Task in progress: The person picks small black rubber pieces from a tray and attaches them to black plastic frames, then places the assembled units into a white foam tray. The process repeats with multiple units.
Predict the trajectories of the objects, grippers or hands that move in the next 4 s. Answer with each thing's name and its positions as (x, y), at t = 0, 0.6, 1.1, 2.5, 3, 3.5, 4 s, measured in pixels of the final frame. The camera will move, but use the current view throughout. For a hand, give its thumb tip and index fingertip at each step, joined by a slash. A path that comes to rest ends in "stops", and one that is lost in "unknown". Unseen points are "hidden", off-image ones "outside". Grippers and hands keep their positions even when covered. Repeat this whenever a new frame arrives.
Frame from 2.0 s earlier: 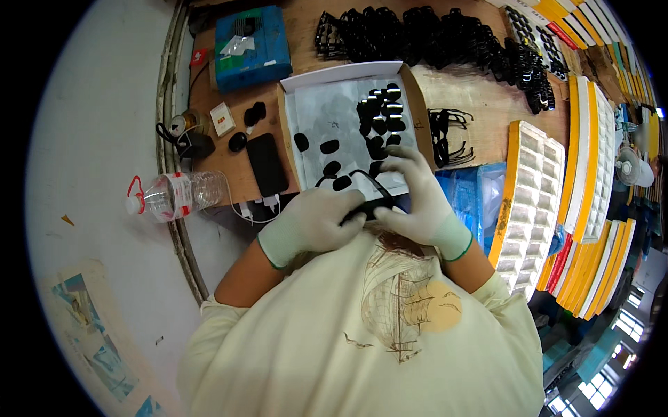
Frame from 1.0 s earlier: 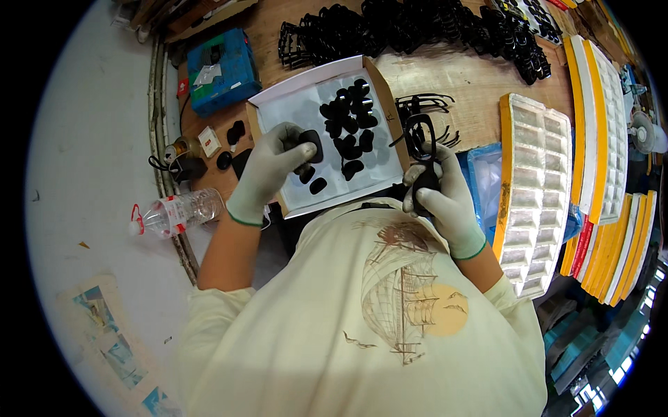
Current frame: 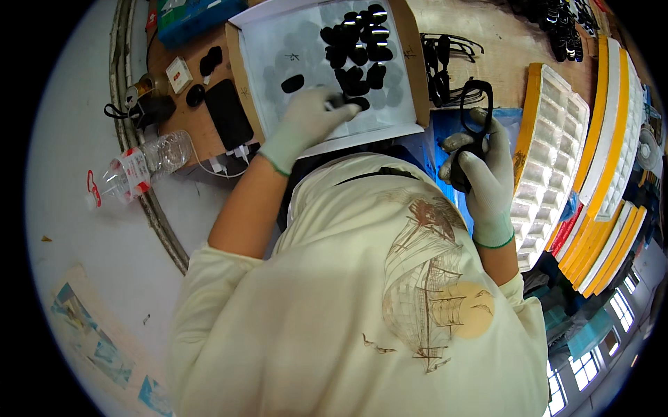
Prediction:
black sunglasses: (472, 133) (465, 132) (417, 130) (394, 147) (390, 152) (382, 126) (335, 68)
black oval lens: (336, 101) (378, 104) stops
black oval lens: (301, 108) (303, 105) (370, 119) (380, 127) (375, 134) (369, 112) (284, 55)
left hand: (346, 104)/(326, 102) (302, 109)/(296, 93) (392, 128)/(385, 111) (372, 137)/(370, 128) (360, 151)/(363, 125) (370, 135)/(367, 118) (274, 69)/(286, 71)
right hand: (468, 159)/(472, 113) (460, 158)/(460, 113) (426, 153)/(424, 110) (399, 149)/(383, 148) (397, 169)/(386, 168) (388, 142)/(386, 139) (418, 121)/(418, 75)

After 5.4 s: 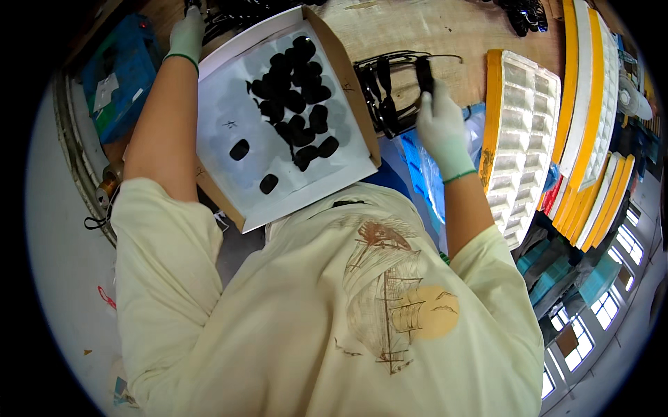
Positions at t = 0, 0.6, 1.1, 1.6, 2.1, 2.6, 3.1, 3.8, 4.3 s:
black sunglasses: (425, 83) (408, 85) stops
black sunglasses: (195, 8) (149, 57) (226, 202) (276, 229) (280, 234) (284, 238) (279, 227) (275, 237) (266, 230)
black oval lens: (328, 147) (328, 147) (309, 160) (283, 223) (288, 220) (295, 226) (291, 213) (282, 223) (276, 214)
left hand: (187, 4)/(190, 19) (173, 50)/(153, 58) (229, 214)/(236, 194) (270, 235)/(276, 210) (273, 247)/(282, 230) (275, 250)/(284, 240) (284, 239)/(275, 235) (274, 252)/(276, 231) (273, 243)/(264, 225)
right hand: (424, 94)/(429, 84) (350, 137)/(342, 125) (328, 166)/(314, 156) (293, 227)/(295, 207) (298, 229)/(296, 226) (304, 240)/(306, 236) (298, 225)/(305, 219) (289, 235)/(291, 229) (282, 235)/(291, 223)

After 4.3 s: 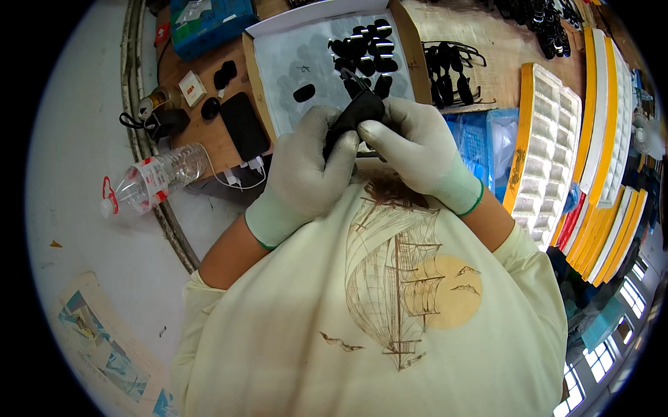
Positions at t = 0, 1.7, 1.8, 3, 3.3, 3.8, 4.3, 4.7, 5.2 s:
black sunglasses: (344, 127) (422, 106) (423, 106) (373, 133) (376, 134) (378, 135) (383, 142) stops
black oval lens: (360, 112) (424, 141) (425, 141) hidden hidden hidden hidden hidden hidden
black oval lens: hidden (304, 119) (304, 121) (362, 117) (367, 117) (368, 118) (373, 127) (367, 123) (366, 119)
left hand: (350, 138)/(341, 125) (301, 120)/(295, 112) (300, 120)/(294, 112) (355, 121)/(357, 111) (359, 122)/(359, 113) (361, 120)/(356, 119) (363, 135)/(368, 123) (361, 138)/(362, 122) (354, 130)/(358, 115)
right hand: (364, 128)/(366, 133) (422, 133)/(412, 85) (424, 132)/(414, 85) (382, 138)/(370, 141) (384, 136)/(371, 145) (387, 143)/(379, 145) (386, 149)/(378, 156) (386, 148)/(375, 151) (388, 145)/(376, 150)

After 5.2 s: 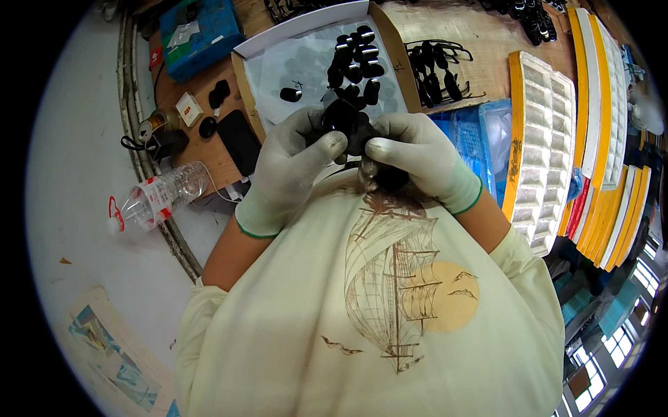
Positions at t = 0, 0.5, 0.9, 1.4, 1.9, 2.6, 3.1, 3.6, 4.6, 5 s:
black sunglasses: (447, 71) (447, 71) (447, 71) (447, 71) (447, 71) (467, 56) (543, 97) (527, 76) (533, 74) (533, 76)
black sunglasses: (365, 144) (364, 126) (343, 138) (446, 69) (456, 62) (483, 63) (547, 104) (528, 83) (532, 80) (533, 82)
left hand: (337, 135)/(342, 121) (350, 130)/(338, 121) (342, 155)/(339, 140) (297, 169)/(293, 149) (286, 167)/(285, 154) (290, 160)/(292, 146) (339, 138)/(337, 129) (376, 148)/(370, 139) (385, 144)/(378, 140) (387, 151)/(377, 144)
right hand: (371, 146)/(361, 152) (362, 137)/(366, 136) (357, 168)/(343, 138) (435, 61)/(445, 64) (451, 69)/(453, 65) (459, 75)/(453, 56) (539, 106)/(540, 96) (530, 84)/(527, 72) (515, 76)/(521, 67) (518, 80)/(523, 71)

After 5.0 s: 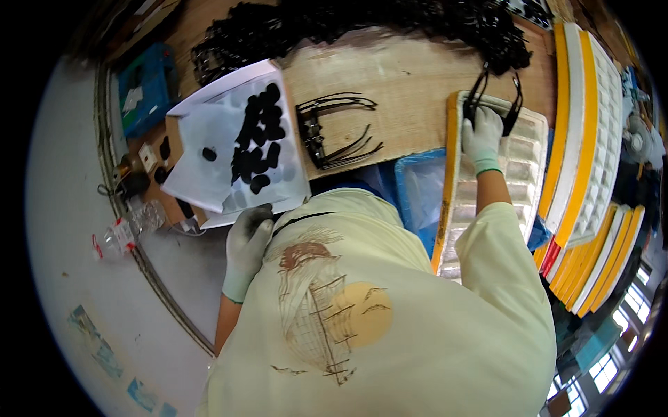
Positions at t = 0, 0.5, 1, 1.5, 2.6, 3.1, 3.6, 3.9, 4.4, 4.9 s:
black sunglasses: (316, 136) (316, 136) (319, 133) (375, 110) (373, 111) (384, 112) (360, 198) (357, 191) (410, 161) (350, 188)
black sunglasses: (309, 138) (309, 138) (312, 133) (364, 108) (363, 113) (377, 110) (328, 195) (318, 188) (328, 185) (334, 183)
left hand: (267, 223)/(267, 213) (257, 226)/(259, 214) (238, 230)/(241, 221) (238, 224)/(241, 214) (245, 221)/(248, 211) (252, 216)/(255, 205) (303, 200)/(320, 166) (344, 175)/(357, 170) (311, 160)/(320, 141) (314, 176)/(312, 160)
right hand: (467, 120)/(476, 108) (317, 144)/(341, 115) (312, 144)/(320, 126) (377, 123)/(387, 114) (378, 119)/(385, 110) (382, 119)/(390, 114) (361, 208)/(340, 201) (346, 210)/(336, 188) (410, 157)/(408, 137) (350, 207)/(339, 186)

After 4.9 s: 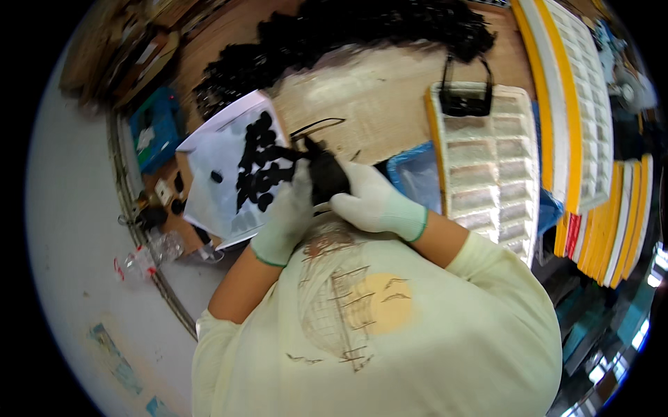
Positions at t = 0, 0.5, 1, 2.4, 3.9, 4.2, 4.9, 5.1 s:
black sunglasses: (332, 179) (356, 184) (525, 117) (507, 111) (506, 106) (506, 106) (504, 103) (504, 109)
black sunglasses: (318, 177) (339, 184) (517, 116) (505, 104) (505, 98) (505, 99) (504, 95) (503, 102)
left hand: (306, 180)/(305, 170) (334, 184)/(342, 173) (312, 171)/(335, 175) (292, 169)/(319, 174) (295, 163)/(320, 171) stops
right hand: (334, 196)/(325, 182) (361, 202)/(350, 188) (522, 120)/(517, 107) (501, 113)/(527, 115) (494, 119)/(501, 109) (499, 117)/(505, 114) (493, 121)/(503, 111) (492, 124)/(503, 116)

